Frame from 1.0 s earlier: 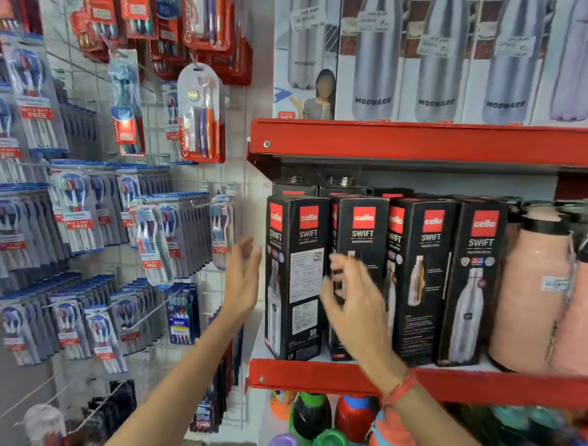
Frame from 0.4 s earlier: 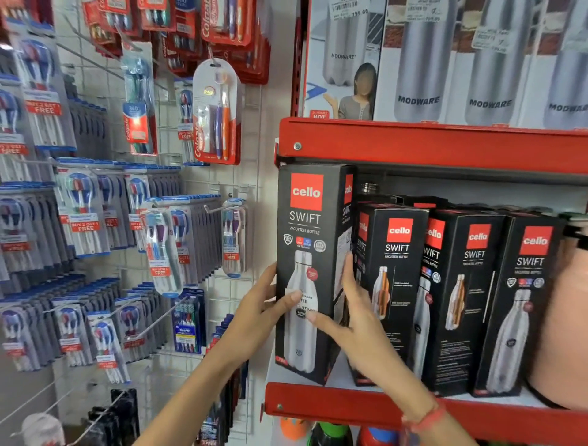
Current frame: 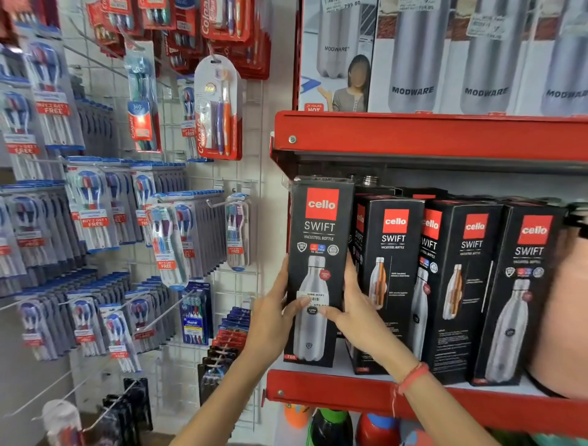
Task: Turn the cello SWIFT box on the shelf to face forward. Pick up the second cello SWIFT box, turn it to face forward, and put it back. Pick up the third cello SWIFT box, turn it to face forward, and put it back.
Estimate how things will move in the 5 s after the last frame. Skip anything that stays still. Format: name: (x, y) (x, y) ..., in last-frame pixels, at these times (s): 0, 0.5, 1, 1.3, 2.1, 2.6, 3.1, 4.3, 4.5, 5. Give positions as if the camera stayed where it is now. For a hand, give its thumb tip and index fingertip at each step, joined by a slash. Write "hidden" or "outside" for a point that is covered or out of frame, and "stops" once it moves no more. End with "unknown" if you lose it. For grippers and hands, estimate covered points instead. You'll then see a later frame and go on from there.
black cello SWIFT box: (317, 271) (317, 284) stops
black cello SWIFT box: (386, 285) (386, 285) (400, 280) (415, 282) (383, 289) stops
left hand: (308, 295)/(292, 249) (303, 316)/(288, 274) (339, 295)/(328, 269) (414, 324)/(366, 254) (379, 316)/(353, 256) (380, 320)/(353, 276) (416, 310)/(405, 291) (447, 306)/(415, 254) (432, 301)/(409, 257) (321, 315)/(319, 293)
right hand: (317, 306)/(343, 245) (353, 294)/(371, 264) (372, 303)/(444, 250) (420, 315)/(481, 233) (394, 299)/(412, 243) (432, 299)/(486, 269) (421, 302)/(482, 281) (452, 283)/(472, 246) (456, 288)/(484, 246) (330, 349)/(345, 301)

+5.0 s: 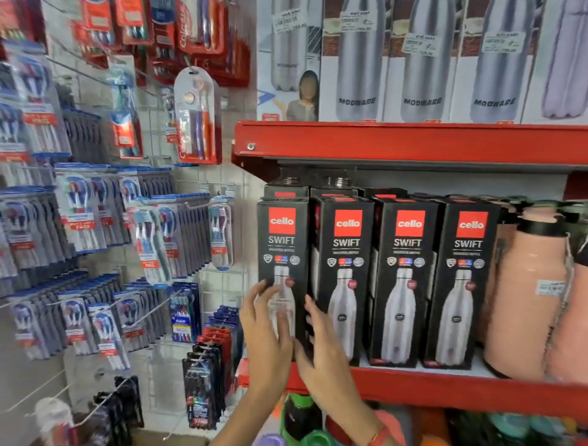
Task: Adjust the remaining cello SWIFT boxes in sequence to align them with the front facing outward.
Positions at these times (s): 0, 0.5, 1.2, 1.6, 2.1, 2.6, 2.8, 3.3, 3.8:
left hand: (280, 305)/(280, 285) (255, 314)/(254, 287) (330, 332)/(312, 310) (320, 333)/(316, 320) (389, 331)/(377, 312) (398, 339)/(369, 321) (407, 348)/(375, 325) (467, 326)/(435, 322) (466, 337)/(445, 332)
right hand: (288, 335)/(303, 291) (278, 323)/(306, 287) (340, 329)/(365, 305) (338, 342)/(361, 309) (413, 329)/(425, 319) (413, 339)/(421, 313) (416, 344)/(419, 317) (467, 325)/(478, 312) (477, 344)/(481, 321)

